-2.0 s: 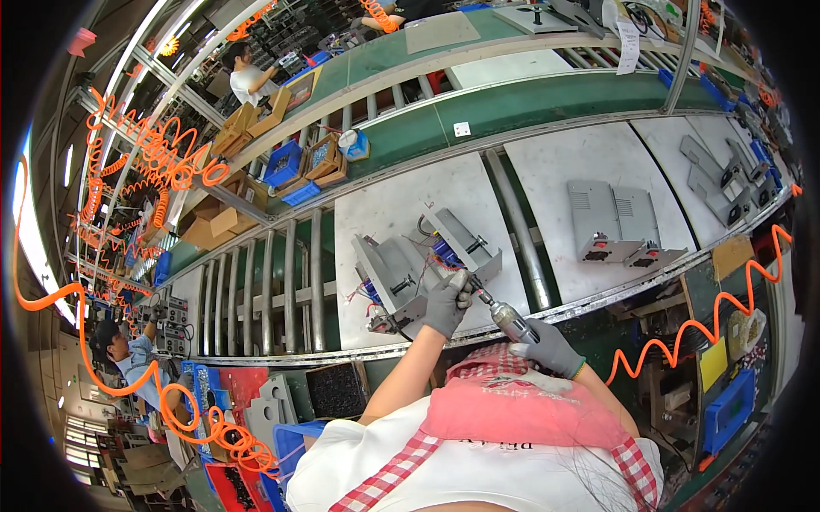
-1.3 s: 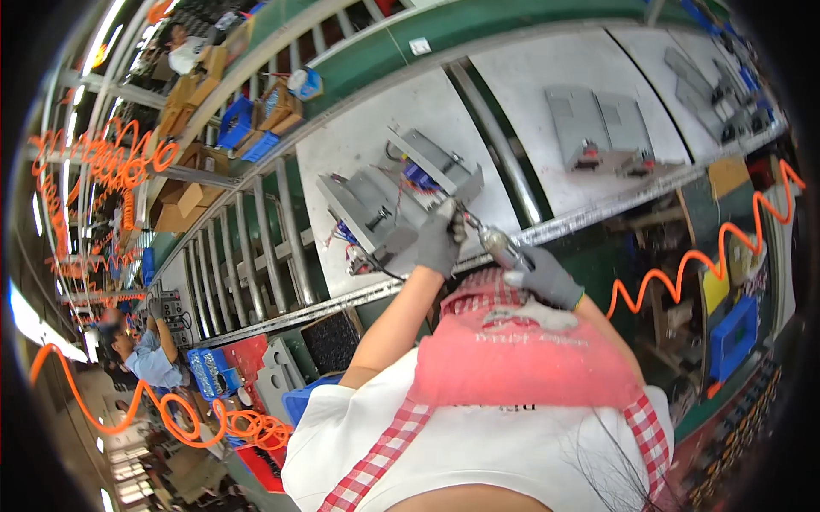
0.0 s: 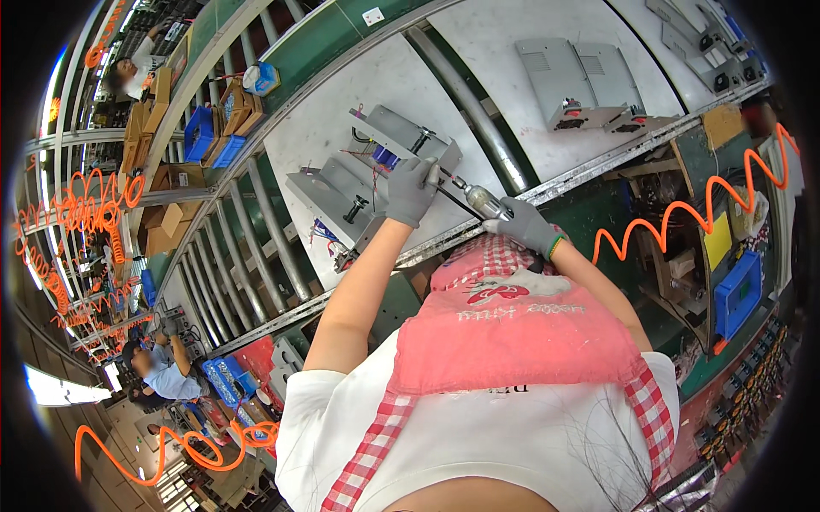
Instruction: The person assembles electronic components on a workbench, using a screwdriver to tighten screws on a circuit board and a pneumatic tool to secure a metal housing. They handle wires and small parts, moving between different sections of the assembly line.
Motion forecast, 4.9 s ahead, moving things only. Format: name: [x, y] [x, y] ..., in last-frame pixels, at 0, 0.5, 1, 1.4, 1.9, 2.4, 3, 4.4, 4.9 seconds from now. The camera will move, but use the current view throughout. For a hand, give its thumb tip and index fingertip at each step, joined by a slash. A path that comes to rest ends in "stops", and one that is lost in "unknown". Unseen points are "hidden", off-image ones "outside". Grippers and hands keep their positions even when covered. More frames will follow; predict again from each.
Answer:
silver pneumatic screwdriver: [486, 204] [500, 194] [527, 201] [548, 190] [502, 225] [450, 254] [438, 260] [429, 252] [440, 256]
grey metal chassis with circuit board: [340, 205] [340, 205] [365, 193] [377, 205] [372, 167] [370, 171] [370, 171] [372, 174] [361, 175]
left hand: [437, 167]/[434, 160] [414, 155]/[413, 147] [343, 216]/[344, 224] [363, 232]/[365, 247] [412, 174]/[420, 177] [392, 213]/[399, 210] [382, 242]/[395, 242] [384, 233]/[383, 233] [375, 231]/[380, 223]
right hand: [488, 225]/[499, 219] [504, 218]/[512, 212] [530, 212]/[535, 217] [552, 201]/[555, 208] [506, 248]/[513, 242] [457, 281]/[470, 264] [440, 284]/[456, 268] [430, 264]/[439, 264] [443, 282]/[458, 261]

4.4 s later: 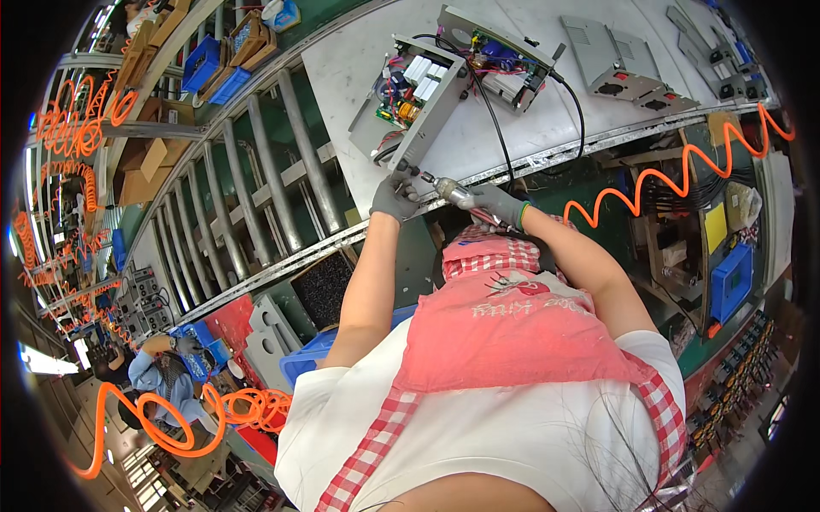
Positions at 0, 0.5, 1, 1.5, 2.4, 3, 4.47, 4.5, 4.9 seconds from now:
silver pneumatic screwdriver: [459, 195] [479, 193] [487, 181] [502, 164] [484, 139] [479, 138] [443, 203] [449, 204] [435, 199]
grey metal chassis with circuit board: [413, 100] [405, 96] [405, 96] [405, 96] [388, 84] [386, 84] [356, 107] [356, 104] [360, 98]
left hand: [405, 174]/[402, 175] [394, 172]/[398, 166] [426, 144]/[432, 150] [436, 119]/[444, 125] [402, 62]/[392, 64] [405, 71]/[398, 70] [403, 128]/[391, 123] [408, 125]/[389, 119] [417, 111]/[409, 100]
right hand: [461, 206]/[467, 210] [484, 219]/[494, 203] [501, 213]/[502, 190] [508, 189]/[508, 188] [487, 157]/[498, 154] [479, 157]/[491, 151] [456, 225]/[458, 205] [461, 225]/[463, 205] [456, 222]/[456, 196]

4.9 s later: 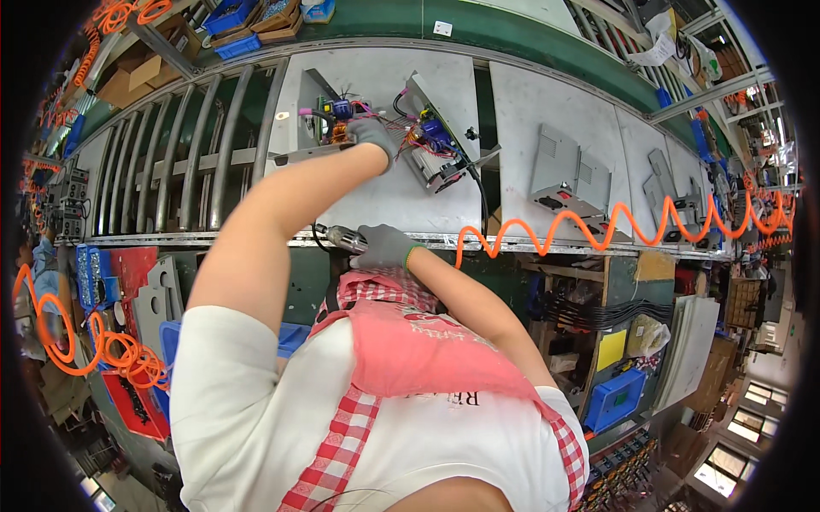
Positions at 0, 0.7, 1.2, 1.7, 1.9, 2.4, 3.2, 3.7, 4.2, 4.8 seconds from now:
silver pneumatic screwdriver: [347, 239] [519, 276] [513, 266] [489, 269] [470, 271] [435, 272] [430, 245] [427, 239] stops
grey metal chassis with circuit board: [437, 136] [406, 144] [455, 133] [435, 140] stops
left hand: [369, 155]/[368, 142] [379, 141]/[376, 142] [417, 143]/[417, 150] [446, 186]/[449, 185] [417, 216]/[423, 211] [398, 210]/[407, 212] [370, 191]/[380, 199] [379, 199]/[379, 199] [376, 203]/[377, 203] [382, 197]/[385, 199]
right hand: [357, 266]/[367, 244] [516, 291]/[516, 292] [508, 278]/[507, 279] [484, 285]/[484, 283] [465, 294]/[469, 284] [434, 301]/[441, 287] [425, 267]/[436, 262] [423, 262]/[435, 251] [423, 260]/[432, 252] [422, 258]/[426, 253]

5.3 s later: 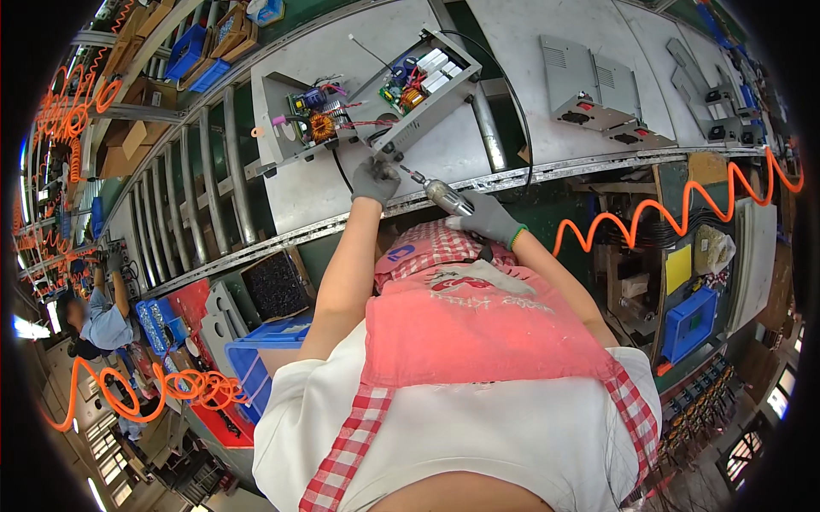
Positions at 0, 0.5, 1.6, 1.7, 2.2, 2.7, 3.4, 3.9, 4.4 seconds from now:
silver pneumatic screwdriver: [447, 197] [472, 220] [522, 160] [525, 158] [513, 140] [499, 138] [500, 137] [532, 150] [477, 190]
grey metal chassis with circuit board: [422, 88] [422, 88] [422, 88] [422, 88] [427, 86] [420, 90] [419, 87] [423, 84] [351, 63]
left hand: [378, 160]/[380, 156] [404, 164]/[417, 161] [450, 119]/[461, 131] [456, 117]/[465, 129] [453, 73]/[440, 85] [428, 62]/[418, 61] [428, 58]/[414, 59] [423, 116]/[396, 112] [413, 65]/[399, 53]
right hand: [451, 224]/[460, 208] [476, 250]/[484, 232] [534, 186]/[532, 174] [537, 184]/[535, 171] [517, 161]/[522, 153] [501, 156]/[507, 145] [503, 153]/[506, 150] [531, 164]/[534, 167] [499, 212]/[493, 188]

